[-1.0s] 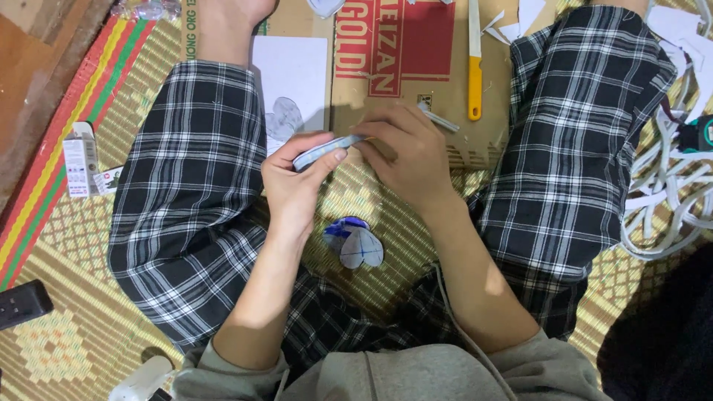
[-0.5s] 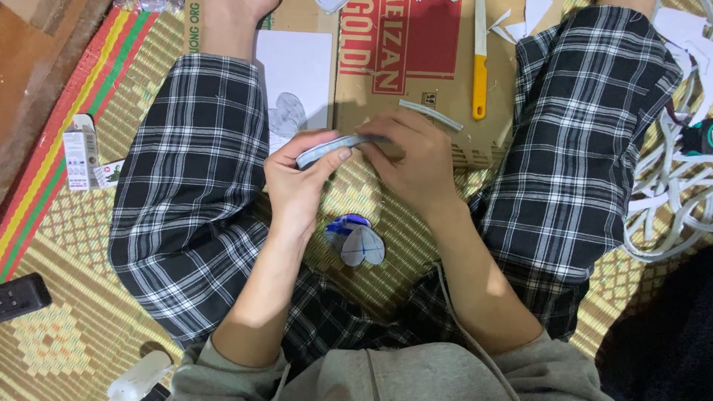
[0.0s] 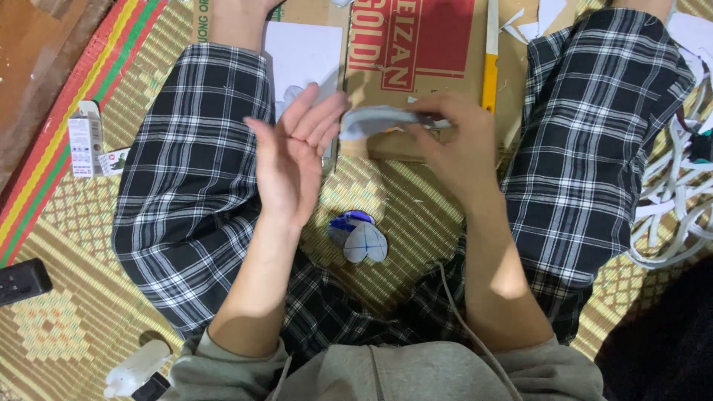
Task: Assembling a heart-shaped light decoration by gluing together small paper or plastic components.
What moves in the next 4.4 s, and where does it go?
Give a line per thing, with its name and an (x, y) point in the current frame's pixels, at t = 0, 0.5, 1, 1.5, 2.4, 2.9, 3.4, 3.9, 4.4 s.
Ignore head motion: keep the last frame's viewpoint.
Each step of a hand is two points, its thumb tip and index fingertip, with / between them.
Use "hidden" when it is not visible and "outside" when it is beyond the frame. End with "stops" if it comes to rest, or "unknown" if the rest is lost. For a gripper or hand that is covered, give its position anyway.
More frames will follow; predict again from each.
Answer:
white heart-shaped piece with raised rim: (384, 119) (397, 93) (394, 108) (367, 148) (347, 147) (358, 150) (359, 148) (350, 150) (357, 165)
left hand: (244, 121)/(315, 85) (285, 119)/(297, 77) (319, 159)/(294, 72) (368, 161)/(363, 138) (350, 143)/(346, 132) (351, 147)/(347, 136) (352, 151)/(346, 136) (354, 158)/(347, 139) (365, 178)/(354, 156)
right hand: (409, 126)/(405, 112) (424, 114)/(432, 96) (424, 116)/(428, 101) (383, 156)/(377, 140) (357, 137)/(369, 129) (359, 134)/(373, 137) (364, 135)/(376, 139) (360, 146)/(372, 142) (365, 172)/(374, 143)

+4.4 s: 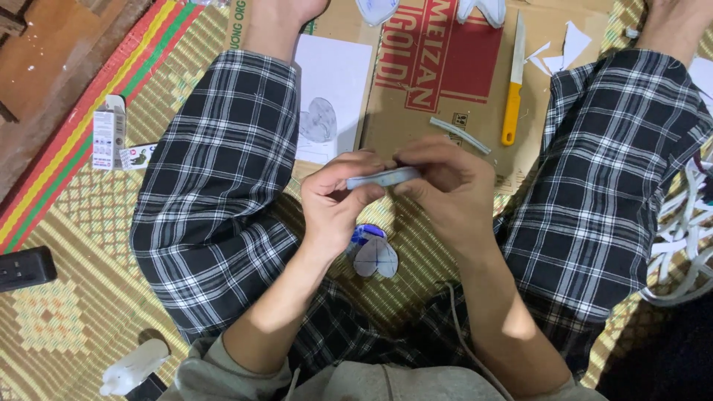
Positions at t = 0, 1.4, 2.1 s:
white heart-shaped piece with raised rim: (383, 178) (396, 182) (401, 173)
left hand: (390, 191)/(381, 169) (402, 208)/(392, 173) (398, 189)/(393, 160)
right hand: (392, 185)/(401, 158) (402, 180)/(418, 174) (393, 183)/(413, 159)

